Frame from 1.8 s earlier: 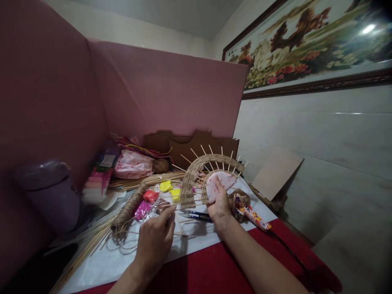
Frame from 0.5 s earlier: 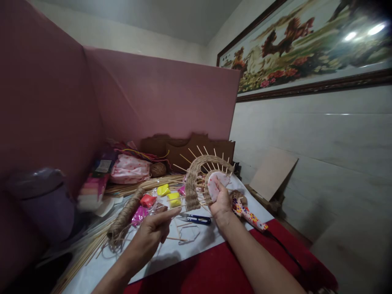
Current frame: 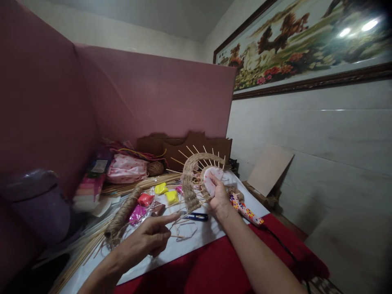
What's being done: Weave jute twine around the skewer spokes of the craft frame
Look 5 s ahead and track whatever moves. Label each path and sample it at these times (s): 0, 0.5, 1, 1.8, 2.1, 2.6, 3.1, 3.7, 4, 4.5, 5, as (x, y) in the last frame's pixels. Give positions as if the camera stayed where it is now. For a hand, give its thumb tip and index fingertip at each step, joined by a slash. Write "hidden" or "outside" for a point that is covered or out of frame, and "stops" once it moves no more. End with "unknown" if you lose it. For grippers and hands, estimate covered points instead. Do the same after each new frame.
fan-shaped skewer and jute craft frame: (205, 171) (205, 174) (204, 175) (202, 176) (201, 176) hidden hidden (193, 181) (192, 180) (191, 185) (191, 184)
jute twine strand: (178, 217) (175, 219) (173, 220) (166, 228) (165, 224) (163, 226) (163, 225) (158, 225) (156, 224) (159, 224) (159, 225)
left hand: (174, 233)/(182, 214) (177, 224)/(184, 214) (177, 219)/(181, 212) (176, 225)/(177, 208) (169, 210)/(175, 208) (166, 210)/(170, 224) (165, 209)/(169, 220) (161, 207)/(167, 216) (162, 208)/(165, 209) (164, 208)/(167, 214) (164, 210)/(167, 216)

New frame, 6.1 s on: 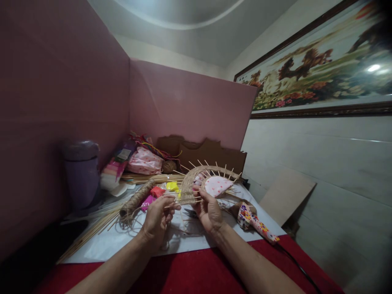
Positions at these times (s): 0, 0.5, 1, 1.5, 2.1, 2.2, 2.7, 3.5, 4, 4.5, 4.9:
left hand: (174, 198)/(176, 198) (179, 203)/(178, 198) (179, 206)/(177, 203) (179, 206)/(178, 201) (179, 205)/(177, 200) (179, 206)/(177, 201) (177, 198)/(179, 197) (178, 192)/(179, 204) (176, 192)/(177, 207) (177, 192)/(177, 208) (178, 194)/(180, 211)

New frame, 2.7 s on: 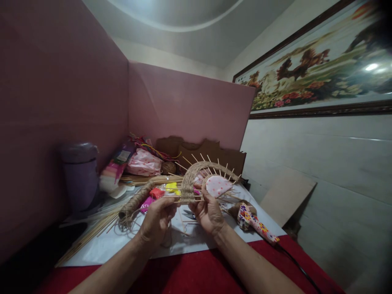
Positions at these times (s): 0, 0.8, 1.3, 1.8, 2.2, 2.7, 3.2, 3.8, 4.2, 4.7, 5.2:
left hand: (176, 199)/(178, 198) (177, 194)/(178, 205) (175, 194)/(176, 208) (175, 193)/(176, 209) (177, 196)/(179, 212) (180, 196)/(180, 211) (180, 196)/(181, 210) (179, 197)/(183, 204) (180, 204)/(183, 196) (182, 203)/(182, 197) (183, 203)/(180, 198)
right hand: (202, 186)/(198, 183) (199, 189)/(196, 185) (200, 187)/(194, 185) (199, 188)/(192, 183) (196, 191)/(192, 185) (194, 192)/(190, 187) (194, 192)/(191, 187) (196, 190)/(191, 188) (199, 188)/(194, 185) (197, 190)/(192, 185) (196, 191)/(190, 185)

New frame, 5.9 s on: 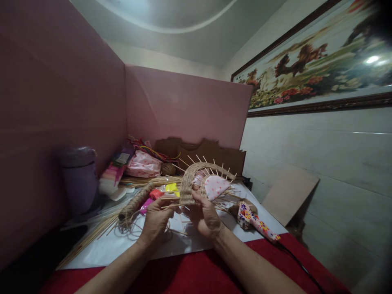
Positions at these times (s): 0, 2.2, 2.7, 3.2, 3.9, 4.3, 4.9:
fan-shaped skewer and jute craft frame: (206, 178) (199, 177) (200, 176) (202, 174) (210, 171) stops
left hand: (179, 204)/(180, 200) (178, 209)/(183, 209) (178, 209)/(182, 209) (180, 203)/(177, 193) (175, 204)/(176, 206) (178, 203)/(179, 207) (178, 201)/(178, 203)

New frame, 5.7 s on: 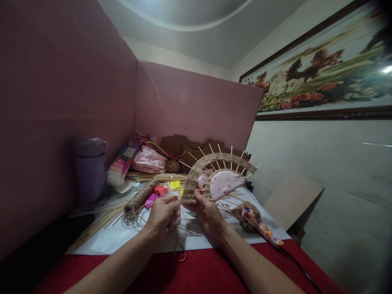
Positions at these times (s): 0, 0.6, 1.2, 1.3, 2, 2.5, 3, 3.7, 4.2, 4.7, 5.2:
left hand: (185, 199)/(184, 203) (187, 199)/(184, 201) (185, 198)/(181, 202) (184, 198)/(181, 203) (179, 202)/(185, 200) (179, 206)/(182, 200) (192, 207)/(190, 209) (186, 205)/(184, 197) (185, 207)/(183, 197) (185, 207)/(184, 193) (186, 208)/(186, 195)
right hand: (196, 192)/(192, 184) (196, 191)/(193, 182) (200, 190)/(198, 183) (200, 190)/(198, 183) (203, 188)/(203, 183) (203, 188)/(201, 182) stops

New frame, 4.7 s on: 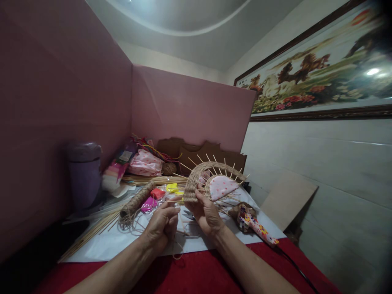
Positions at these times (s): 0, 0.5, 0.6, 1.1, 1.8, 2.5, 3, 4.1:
jute twine strand: (178, 212) (178, 212) (178, 212) (178, 212) (179, 210) (182, 207) stops
left hand: (181, 210)/(180, 196) (182, 210)/(182, 197) (182, 210)/(182, 197) (181, 210)/(182, 196) (184, 209)/(184, 205) stops

